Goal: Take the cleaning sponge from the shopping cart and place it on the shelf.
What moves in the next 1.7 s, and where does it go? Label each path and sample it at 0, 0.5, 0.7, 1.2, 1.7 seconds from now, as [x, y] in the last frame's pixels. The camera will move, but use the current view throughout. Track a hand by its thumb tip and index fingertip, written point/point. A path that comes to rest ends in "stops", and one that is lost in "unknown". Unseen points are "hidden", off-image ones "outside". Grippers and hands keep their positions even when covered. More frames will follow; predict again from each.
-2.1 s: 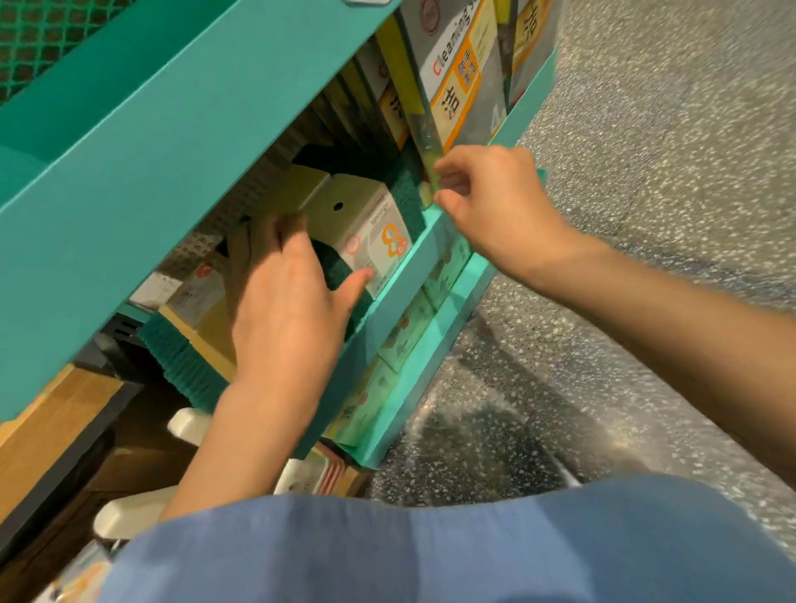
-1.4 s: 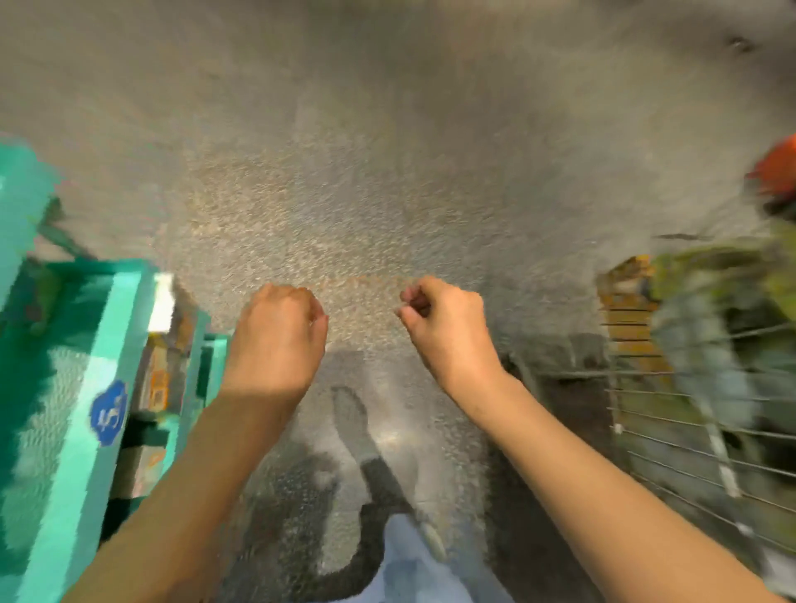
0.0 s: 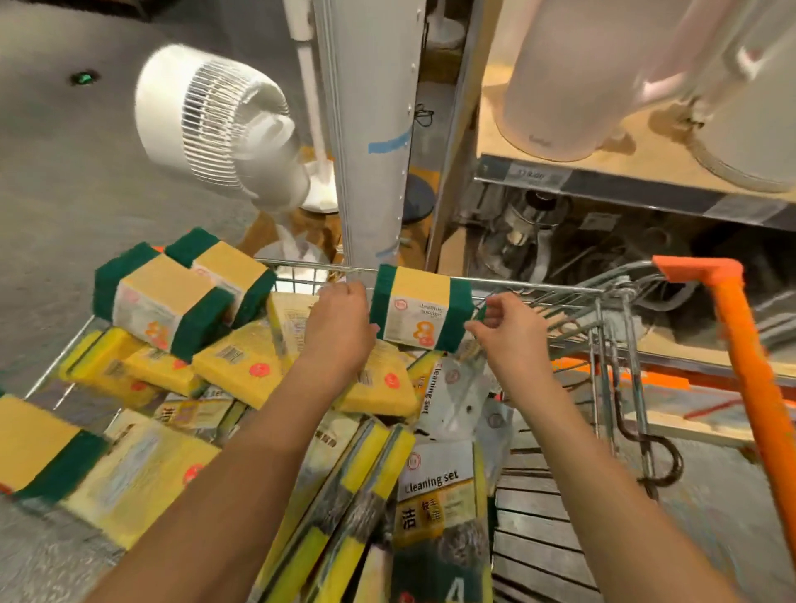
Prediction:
green sponge pack with yellow and white sleeve: [422, 308] [423, 305] [406, 272] outside hidden
left hand: [372, 319]/[356, 286] [404, 318]/[389, 281] [379, 273]/[355, 236] outside unknown
right hand: [466, 318]/[483, 300] [440, 323]/[460, 296] [431, 295]/[453, 260] outside unknown

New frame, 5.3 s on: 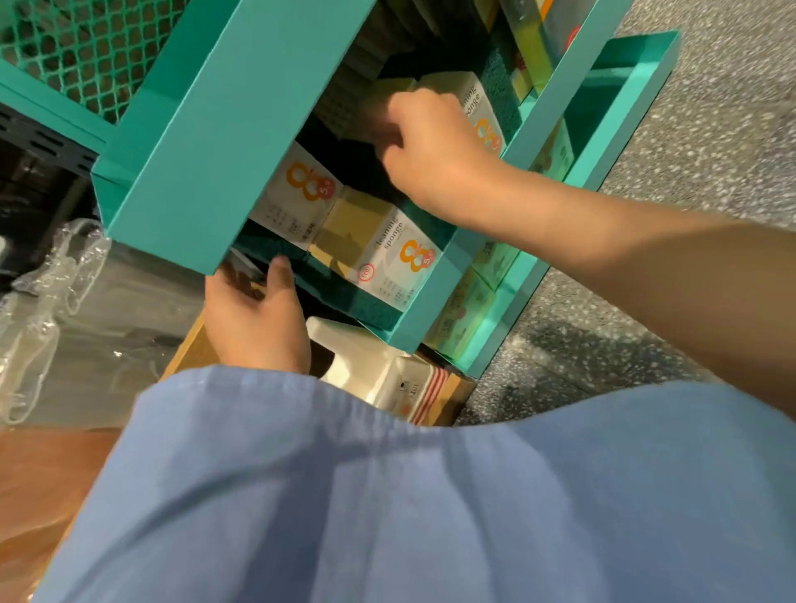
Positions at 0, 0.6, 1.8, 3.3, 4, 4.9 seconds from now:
left hand: [279, 247]/[238, 248] outside/[649, 33] unknown
right hand: [390, 130]/[381, 123] outside unknown

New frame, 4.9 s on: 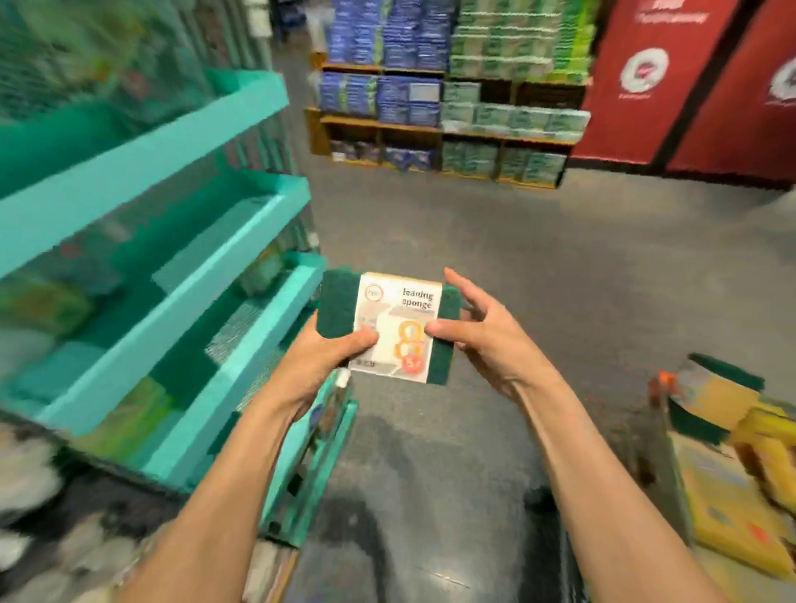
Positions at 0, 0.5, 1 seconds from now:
green sponge pack with yellow and white sleeve: [389, 327] [303, 410] [342, 466]
left hand: [383, 349]/[376, 312] [302, 422]/[303, 406] [342, 466]/[339, 459]
right hand: [422, 342]/[437, 278] [332, 400]/[331, 363] [352, 462]/[351, 443]

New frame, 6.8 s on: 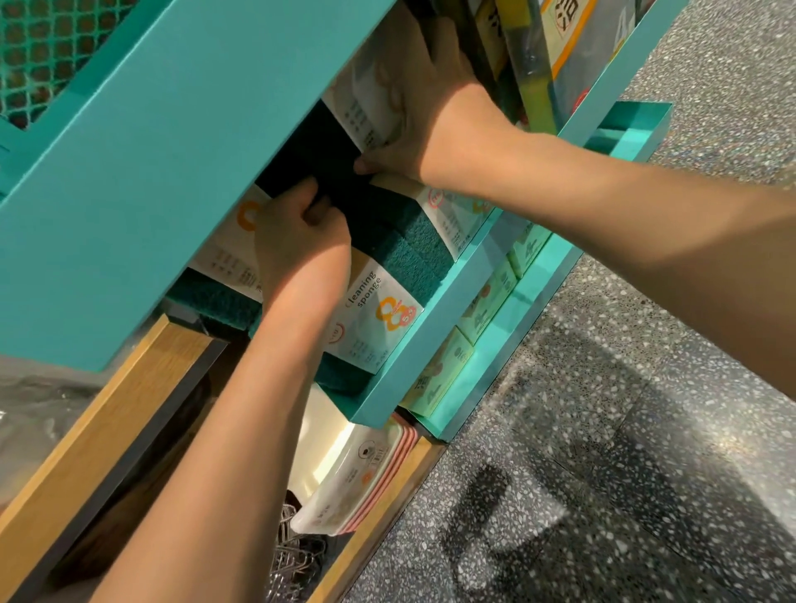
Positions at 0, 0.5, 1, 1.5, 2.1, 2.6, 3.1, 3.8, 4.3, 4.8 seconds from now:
right hand: [353, 165]/[388, 23] [438, 120]/[439, 101] unknown

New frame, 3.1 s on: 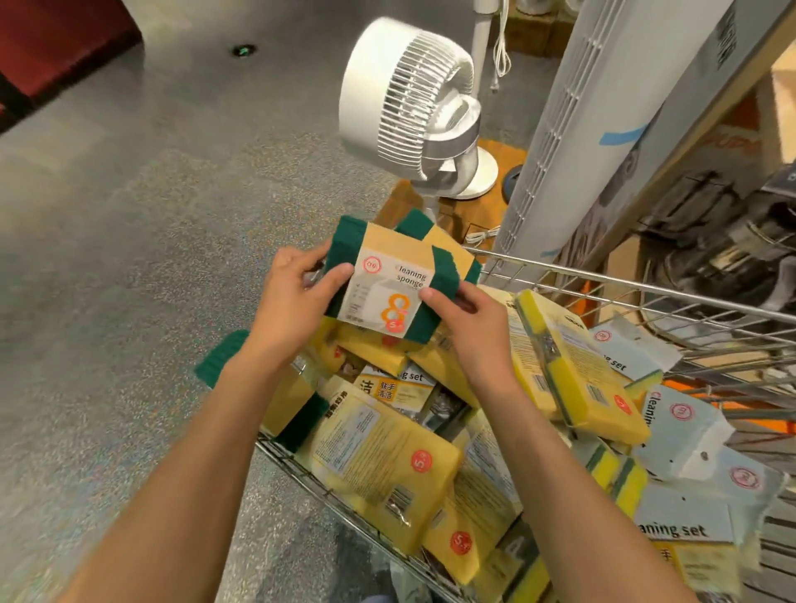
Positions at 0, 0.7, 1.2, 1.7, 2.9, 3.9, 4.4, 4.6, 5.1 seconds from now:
green sponge pack with yellow and white sleeve: [389, 281] [214, 569] outside outside outside outside outside stops
left hand: [346, 264]/[334, 239] [132, 594]/[133, 547] outside outside outside outside outside outside outside
right hand: [425, 291]/[431, 272] [262, 481]/[277, 540] outside outside outside outside outside outside outside

